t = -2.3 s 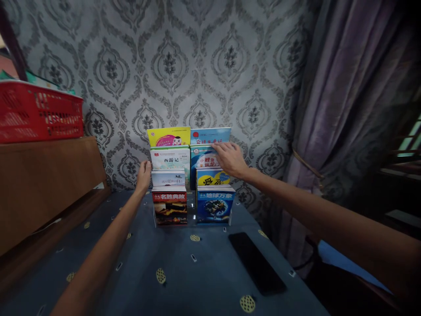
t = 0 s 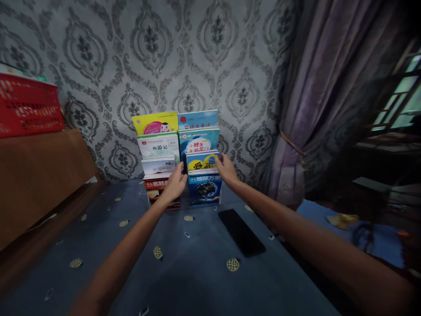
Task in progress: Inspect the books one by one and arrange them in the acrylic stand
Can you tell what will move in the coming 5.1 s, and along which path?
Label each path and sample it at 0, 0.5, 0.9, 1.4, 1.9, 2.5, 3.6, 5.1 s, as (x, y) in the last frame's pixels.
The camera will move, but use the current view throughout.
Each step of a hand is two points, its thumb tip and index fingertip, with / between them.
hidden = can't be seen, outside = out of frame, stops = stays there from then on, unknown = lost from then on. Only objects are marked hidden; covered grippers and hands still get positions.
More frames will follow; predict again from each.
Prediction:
right hand: (216, 158)/(217, 152) (215, 157)/(213, 153) (216, 150)/(217, 141) (205, 135)/(204, 127) (209, 135)/(206, 129) (211, 135)/(206, 129) (210, 136)/(208, 126) (168, 169)/(169, 159)

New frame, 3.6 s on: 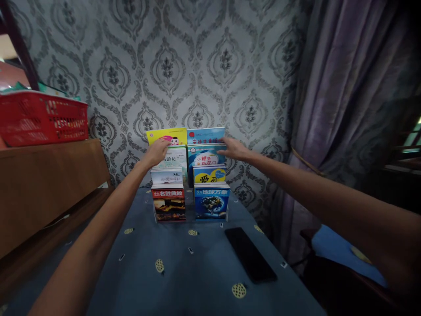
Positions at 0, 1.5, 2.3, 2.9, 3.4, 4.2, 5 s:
left hand: (167, 147)/(172, 145) (152, 176)/(154, 181) (150, 182)/(150, 176) (166, 196)/(168, 185) (174, 189)/(176, 180) (176, 184)/(177, 176) (176, 183)/(176, 178)
right hand: (217, 151)/(215, 141) (175, 180)/(176, 170) (178, 191)/(179, 176) (210, 228)/(203, 213) (286, 262)/(281, 247) (295, 269)/(290, 252) (299, 272)/(291, 255)

